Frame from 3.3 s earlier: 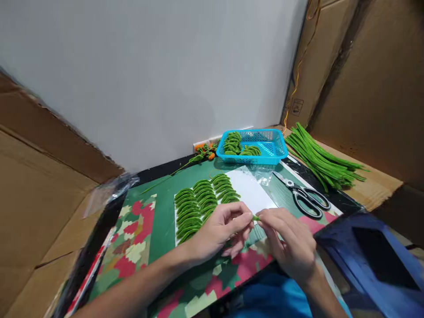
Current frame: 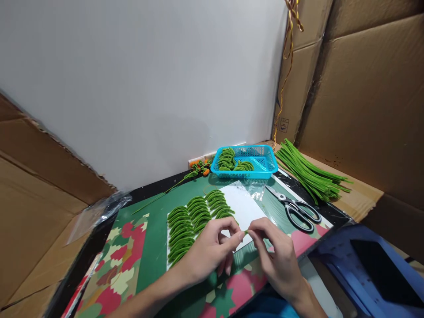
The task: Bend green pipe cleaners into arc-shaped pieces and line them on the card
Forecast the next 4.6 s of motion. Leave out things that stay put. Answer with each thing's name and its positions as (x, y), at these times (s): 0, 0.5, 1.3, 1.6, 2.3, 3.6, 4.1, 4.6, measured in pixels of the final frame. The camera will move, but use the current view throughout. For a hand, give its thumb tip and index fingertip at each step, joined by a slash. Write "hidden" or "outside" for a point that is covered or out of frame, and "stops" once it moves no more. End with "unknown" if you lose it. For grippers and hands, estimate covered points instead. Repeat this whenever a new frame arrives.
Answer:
short green pipe cleaner piece: (245, 232) (242, 233) (241, 237) (244, 233) (241, 238) hidden (271, 309) (265, 281)
left hand: (248, 235)/(241, 242) (246, 234)/(241, 242) (250, 241)/(237, 247) (244, 237)/(238, 247) (235, 238)/(234, 240) unknown
right hand: (254, 232)/(248, 238) (246, 232)/(244, 241) (247, 238)/(241, 244) (250, 236)/(246, 242) (248, 241)/(246, 249) (248, 238)/(249, 247) (251, 240)/(252, 249) (278, 216)/(276, 220)

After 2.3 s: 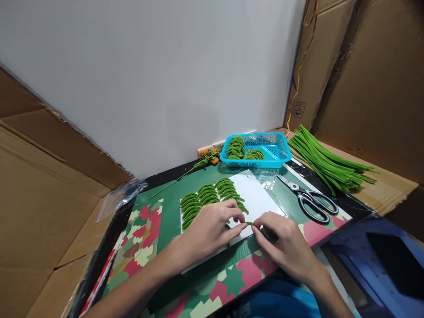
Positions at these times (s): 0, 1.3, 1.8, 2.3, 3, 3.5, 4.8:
short green pipe cleaner piece: (249, 224) hidden (279, 290) (273, 265) (267, 242) (260, 246) (251, 249)
right hand: (257, 228)/(254, 235) (256, 224)/(257, 233) (260, 226)/(261, 235) (289, 205)/(286, 209) (343, 173)/(349, 171) (363, 161)/(367, 162) unknown

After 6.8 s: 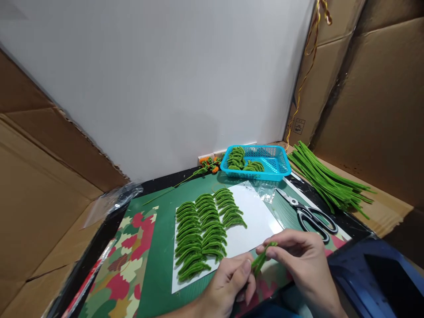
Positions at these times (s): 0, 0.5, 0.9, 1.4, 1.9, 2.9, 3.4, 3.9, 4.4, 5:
long green pipe cleaner: (259, 261) (257, 269) (257, 264) (264, 257) (269, 256) (272, 254) (269, 256) (270, 255) (272, 254) (275, 254)
left hand: (247, 259)/(243, 307) (252, 263)/(259, 273) (247, 250)/(256, 292) (251, 258)/(247, 283) (252, 262)/(244, 285) (249, 254)/(245, 279) (250, 256)/(244, 286) (250, 258)/(248, 289) (252, 262)/(253, 296) (254, 268)/(249, 293)
right hand: (261, 249)/(262, 248) (259, 249)/(260, 254) (271, 238)/(270, 239) (282, 231)/(282, 234) (291, 229)/(292, 231) (296, 226)/(300, 227) stops

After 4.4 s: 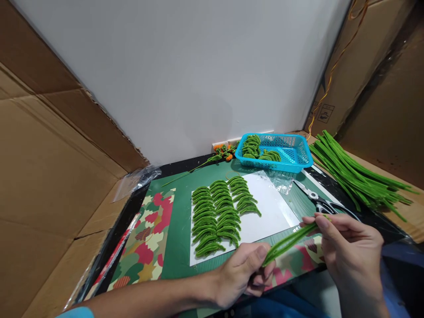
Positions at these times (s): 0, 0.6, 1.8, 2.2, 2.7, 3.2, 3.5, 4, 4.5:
long green pipe cleaner: (289, 241) (292, 241) (295, 242) (291, 242) (293, 214) (304, 228) (305, 222) (307, 223) (323, 250)
left hand: (268, 246)/(266, 276) (270, 251)/(262, 273) (281, 257)/(271, 282) (286, 267)/(273, 287) (284, 240)/(265, 257) (288, 254)/(269, 268) (295, 254)/(281, 259) (294, 248)/(282, 255) (297, 264)/(283, 271)
right hand: (314, 218)/(318, 217) (316, 219)/(321, 218) (317, 214)/(320, 215) (299, 216)/(301, 213) (334, 297)/(316, 276) unknown

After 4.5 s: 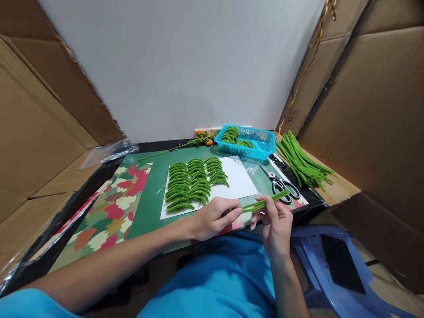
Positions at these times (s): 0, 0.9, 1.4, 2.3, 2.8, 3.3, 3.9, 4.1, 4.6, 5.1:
long green pipe cleaner: (262, 203) (258, 203) (259, 205) (249, 210) (247, 213) (242, 212) (239, 208) (239, 208) (241, 208) (243, 212)
left hand: (243, 212)/(234, 221) (242, 203)/(233, 212) (241, 203)/(236, 212) (240, 201)/(237, 212) (241, 204)/(237, 210) (241, 206)/(237, 212) (240, 202)/(236, 208) (241, 205)/(235, 209) (243, 208)/(238, 209) (245, 212)/(238, 213)
right hand: (268, 198)/(256, 199) (276, 201)/(270, 201) (255, 204)/(255, 201) (249, 211)/(247, 207) (248, 217)/(246, 214) (252, 217)/(247, 217) (243, 212)/(240, 212) (242, 214)/(239, 210) (244, 214)/(241, 212) (252, 219)/(247, 218)

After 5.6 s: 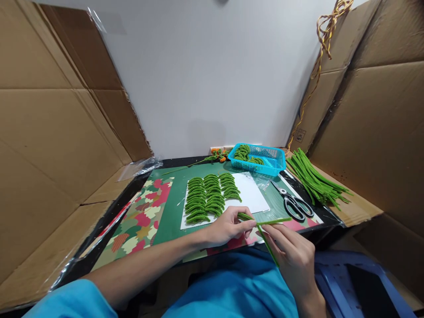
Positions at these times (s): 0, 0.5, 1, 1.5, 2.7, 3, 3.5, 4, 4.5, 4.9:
long green pipe cleaner: (258, 224) (256, 225) (255, 225) (254, 228) (257, 222) (256, 225) (259, 223) (266, 221) (266, 218) (272, 220)
left hand: (259, 224)/(252, 227) (258, 224)/(252, 225) (259, 225)/(252, 225) (257, 226)/(250, 225) (257, 221)/(248, 221) (256, 226)/(249, 226) (258, 222)/(251, 225) (257, 219)/(252, 216) (255, 218)/(251, 218) (259, 226)/(252, 238)
right hand: (268, 232)/(260, 229) (268, 232)/(258, 229) (263, 232)/(256, 228) (264, 231)/(255, 226) (267, 230)/(258, 221) (263, 230)/(254, 226) (259, 221)/(259, 232) (266, 220)/(264, 229) (267, 220)/(265, 220) (275, 220)/(274, 216)

